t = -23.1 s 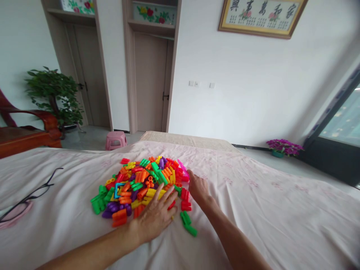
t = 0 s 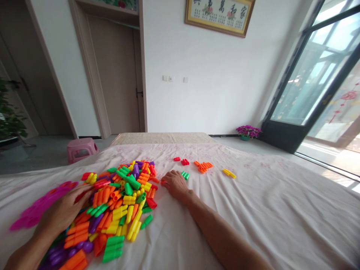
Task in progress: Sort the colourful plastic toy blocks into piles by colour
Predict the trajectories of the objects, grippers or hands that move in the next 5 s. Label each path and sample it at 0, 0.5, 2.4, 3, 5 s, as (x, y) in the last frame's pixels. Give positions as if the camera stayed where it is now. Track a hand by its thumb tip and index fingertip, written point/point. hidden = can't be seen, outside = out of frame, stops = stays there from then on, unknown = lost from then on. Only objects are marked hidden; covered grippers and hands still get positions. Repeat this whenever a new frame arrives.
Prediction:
small orange block: (163, 182) hidden (190, 169) stops
left hand: (90, 191)/(93, 188) (87, 191)/(89, 188) (70, 194)/(80, 185) (90, 188)/(95, 180) (91, 190)/(95, 185)
right hand: (162, 184)/(162, 183) (199, 165)/(198, 163) (199, 166)/(197, 162) (159, 193)/(156, 185) unknown

